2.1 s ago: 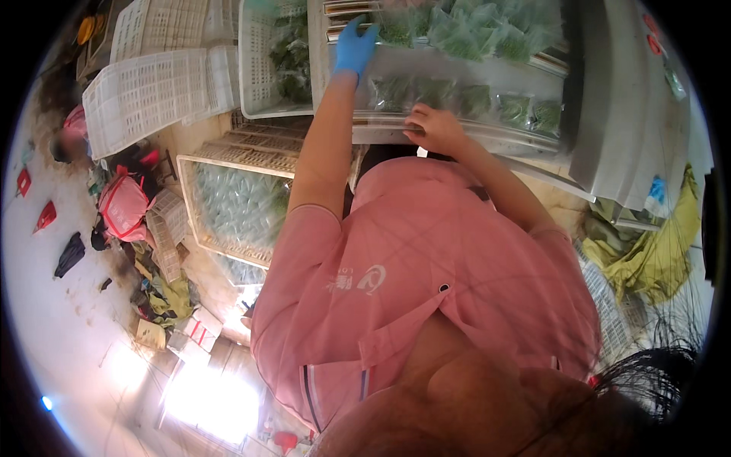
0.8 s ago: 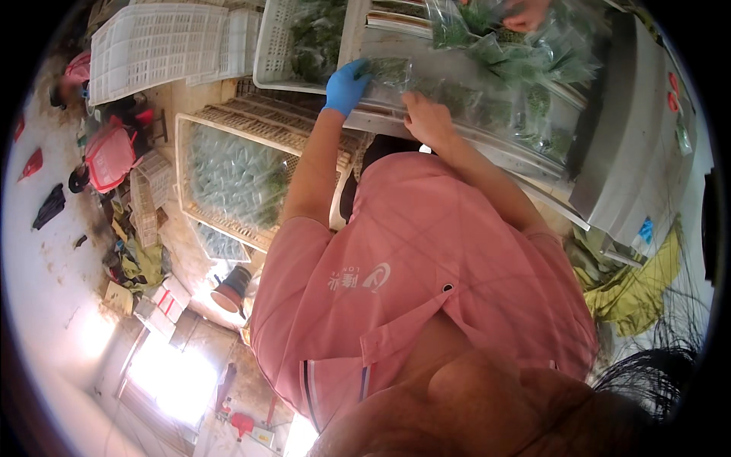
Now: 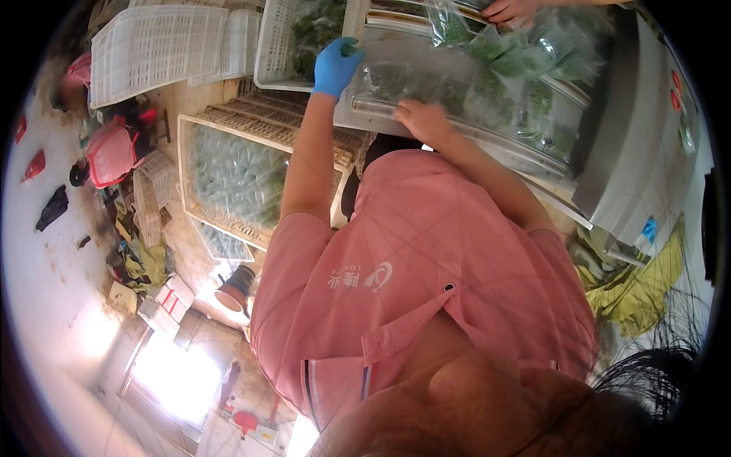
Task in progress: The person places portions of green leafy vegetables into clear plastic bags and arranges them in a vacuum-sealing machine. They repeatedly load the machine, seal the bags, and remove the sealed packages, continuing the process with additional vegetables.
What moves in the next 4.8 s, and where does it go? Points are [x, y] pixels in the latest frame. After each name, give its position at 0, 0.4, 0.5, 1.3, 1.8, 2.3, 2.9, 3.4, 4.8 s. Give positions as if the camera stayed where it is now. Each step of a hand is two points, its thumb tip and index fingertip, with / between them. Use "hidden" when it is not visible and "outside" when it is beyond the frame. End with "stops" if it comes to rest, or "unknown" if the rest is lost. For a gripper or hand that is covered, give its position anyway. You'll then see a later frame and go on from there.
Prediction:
clear bag of greens: [450, 27] [450, 27] [456, 28] [410, 58] [400, 48] stops
clear bag of greens: hidden hidden hidden hidden hidden [483, 54] [435, 71] [432, 61] hidden
left hand: [365, 54]/[355, 44] [419, 21]/[411, 17] [432, 24]/[428, 20] [391, 49]/[387, 44] [379, 35]/[372, 33] [470, 44]/[466, 37] [420, 54]/[409, 50] [425, 29]/[415, 21] [469, 65]/[465, 63]
right hand: [405, 120]/[401, 116] [411, 107]/[408, 101] [434, 82]/[432, 74] [454, 43]/[451, 39] [453, 47]/[452, 43] [485, 78]/[488, 64] [462, 64]/[461, 63] [444, 71]/[451, 58] [514, 97]/[528, 91]

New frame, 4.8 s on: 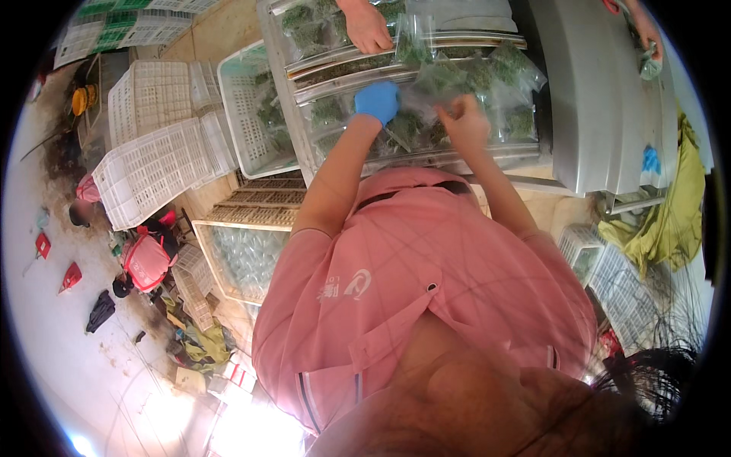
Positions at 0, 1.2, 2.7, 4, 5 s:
clear bag of greens: [432, 87] [406, 95] [421, 100] [421, 100] hidden
clear bag of greens: [484, 78] [483, 81] [623, 169] [648, 128] [651, 124]
left hand: [394, 96]/[392, 95] [389, 76]/[383, 70] [401, 64]/[395, 60] [452, 70]/[447, 63] [436, 83]/[433, 77]
right hand: [442, 108]/[453, 94] [516, 91]/[519, 86] [649, 195]/[651, 192] [640, 138]/[642, 139] [675, 159]/[675, 158]

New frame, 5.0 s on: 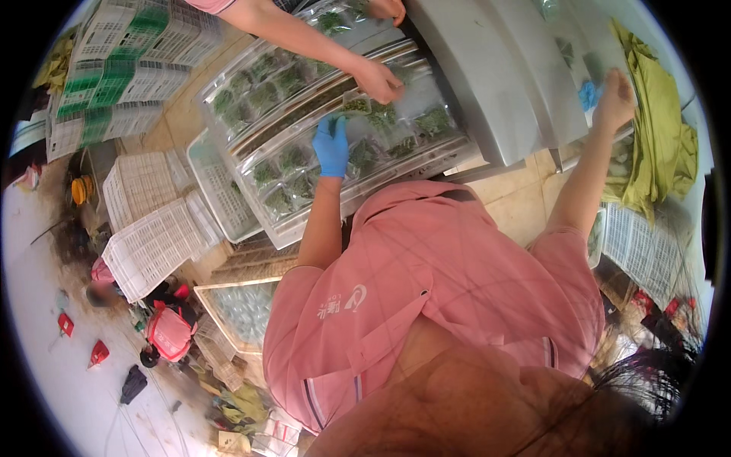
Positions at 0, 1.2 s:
right hand: [612, 72]/[613, 71] [368, 112]/[376, 106]

